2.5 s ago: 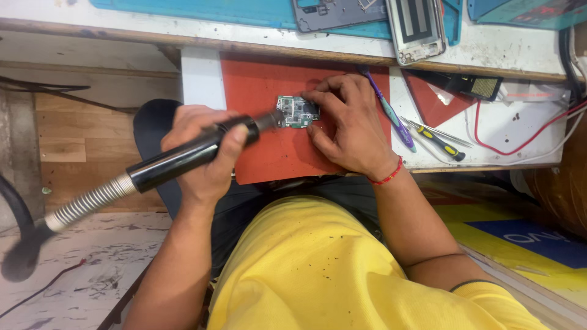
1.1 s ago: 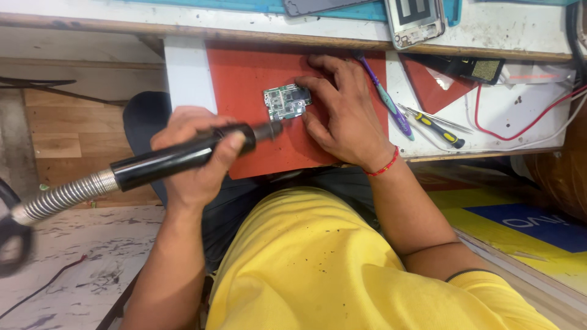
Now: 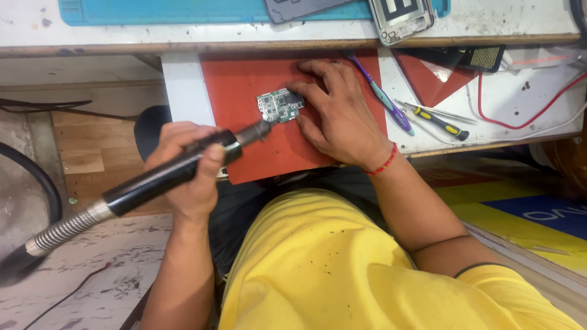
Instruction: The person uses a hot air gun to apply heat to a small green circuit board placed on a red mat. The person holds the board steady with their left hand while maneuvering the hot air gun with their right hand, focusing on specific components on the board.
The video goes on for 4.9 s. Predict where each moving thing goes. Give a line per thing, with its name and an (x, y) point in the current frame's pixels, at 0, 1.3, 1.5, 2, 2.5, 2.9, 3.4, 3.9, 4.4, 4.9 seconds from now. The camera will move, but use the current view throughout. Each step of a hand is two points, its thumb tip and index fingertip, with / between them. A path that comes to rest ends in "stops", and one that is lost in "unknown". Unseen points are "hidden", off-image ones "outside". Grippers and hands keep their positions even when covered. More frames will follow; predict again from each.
black hot air gun: (159, 180) (164, 182) (156, 179) (158, 181) (169, 188) (159, 179) (162, 181) (164, 183) (167, 187) (173, 190)
left hand: (221, 147)/(210, 134) (224, 146)/(212, 135) (207, 134)/(199, 125) (211, 141)/(204, 133) (232, 156)/(220, 140) (203, 133)/(193, 127) (212, 138)/(201, 128) (221, 142)/(207, 129) (227, 152)/(215, 140) (236, 159)/(222, 142)
right hand: (303, 118)/(294, 87) (303, 123)/(293, 88) (303, 122)/(293, 87) (300, 122)/(290, 89) (301, 122)/(292, 89) (300, 119)/(294, 83) (304, 114)/(298, 75) (303, 111)/(297, 85) stops

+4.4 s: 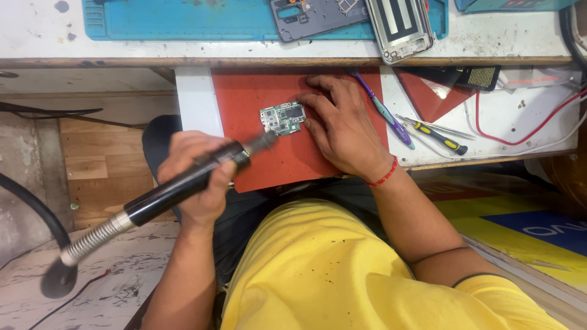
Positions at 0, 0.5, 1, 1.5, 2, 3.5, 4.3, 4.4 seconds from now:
black hot air gun: (174, 191) (180, 194) (173, 197) (180, 192) (176, 195) (189, 187) (162, 188) (170, 189)
left hand: (233, 160)/(222, 148) (241, 166)/(229, 150) (233, 167)/(220, 152) (240, 160)/(224, 147) (235, 164)/(223, 150) (249, 161)/(235, 143) (208, 144)/(200, 135) (229, 157)/(219, 145)
right hand: (306, 122)/(300, 98) (307, 124)/(300, 99) (307, 124)/(300, 100) (305, 124)/(300, 100) (306, 123)/(299, 100) (303, 129)/(297, 104) (295, 140)/(291, 101) (295, 135)/(291, 102)

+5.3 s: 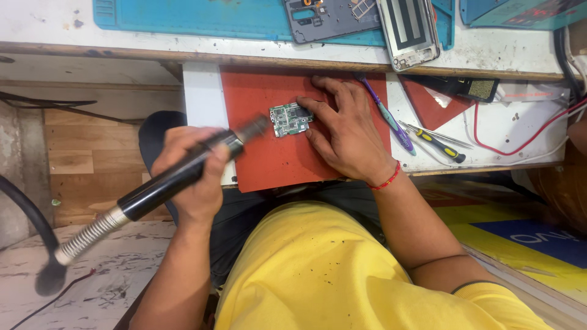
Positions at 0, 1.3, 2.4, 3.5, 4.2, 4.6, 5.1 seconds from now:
black hot air gun: (169, 182) (181, 189) (176, 181) (177, 171) (195, 173) (188, 185) (179, 192)
small green circuit board: (292, 119) (290, 119) (288, 119) (288, 124) (288, 125) (277, 133) (281, 133)
left hand: (227, 148)/(215, 136) (240, 152)/(227, 141) (236, 144)/(221, 132) (236, 143)/(224, 127) (257, 147)/(242, 134) (250, 156)/(235, 143) (242, 165)/(230, 149)
right hand: (311, 133)/(301, 101) (309, 133)/(300, 102) (308, 134)/(299, 102) (309, 128)/(307, 104) (308, 129)/(304, 102) (300, 138)/(289, 113) (306, 137)/(294, 114)

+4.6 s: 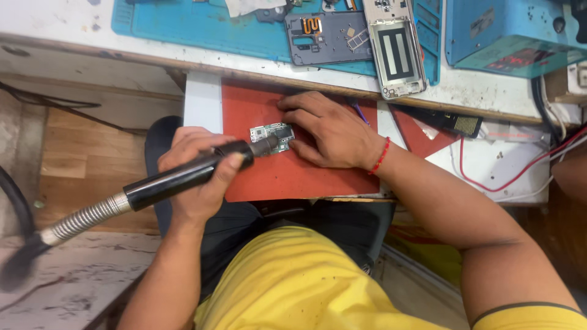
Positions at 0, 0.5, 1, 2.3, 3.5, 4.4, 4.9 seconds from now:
black hot air gun: (177, 180) (167, 186) (158, 175) (170, 182) (170, 186) (154, 185) (157, 189)
small green circuit board: (271, 138) (276, 139) (274, 138) (272, 130) (277, 124) (278, 130) (275, 131)
left hand: (243, 156)/(229, 143) (233, 164)/(223, 149) (217, 145)/(206, 136) (235, 160)/(224, 149) (224, 150)/(213, 139) (217, 154)/(209, 143) (211, 150)/(199, 142)
right hand: (294, 145)/(284, 120) (299, 145)/(290, 121) (300, 143)/(288, 119) (298, 137)/(288, 112) (293, 141)/(281, 105) (299, 144)/(284, 111) (296, 143)/(281, 111)

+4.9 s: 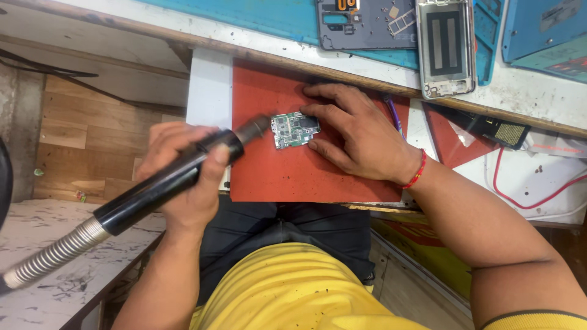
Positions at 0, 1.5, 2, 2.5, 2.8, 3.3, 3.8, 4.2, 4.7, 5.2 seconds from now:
black hot air gun: (158, 190) (176, 191) (176, 190) (154, 188) (155, 184) (165, 184) (174, 193) (158, 184) (157, 180) (165, 185)
left hand: (224, 150)/(209, 137) (256, 176)/(240, 146) (256, 175)/(240, 147) (224, 155)/(213, 143) (231, 153)/(218, 140) (233, 152)/(222, 138) (242, 164)/(229, 146) (227, 152)/(215, 137) (210, 143)/(202, 134) (239, 157)/(223, 140)

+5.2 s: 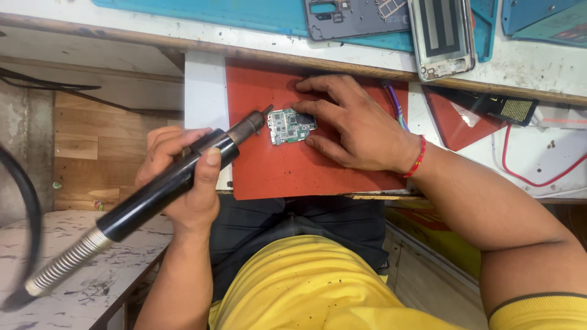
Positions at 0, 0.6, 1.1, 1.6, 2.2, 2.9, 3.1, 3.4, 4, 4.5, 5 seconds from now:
black hot air gun: (158, 192) (165, 198) (168, 201) (162, 201) (150, 189) (162, 188) (162, 188) (164, 190) (162, 192) (155, 192) (143, 197)
small green circuit board: (292, 126) (289, 126) (289, 126) (289, 126) (287, 124) (281, 131) (281, 130) (279, 133) (284, 132) (283, 134) (287, 126)
left hand: (228, 160)/(213, 144) (236, 170)/(223, 150) (241, 170)/(229, 156) (227, 162)/(215, 149) (219, 151)/(208, 141) (236, 156)/(218, 138) (228, 150)/(208, 134) (235, 162)/(223, 146) (231, 156)/(216, 143) (228, 155)/(213, 142) (213, 160)/(202, 149)
right hand: (312, 142)/(297, 107) (309, 145)/(295, 106) (310, 143)/(293, 105) (310, 144)/(293, 106) (313, 135)/(299, 94) (308, 137)/(294, 105) (307, 140)/(296, 105) (306, 144)/(295, 112) (308, 141)/(297, 111) (307, 142)/(297, 111) (313, 135)/(302, 104)

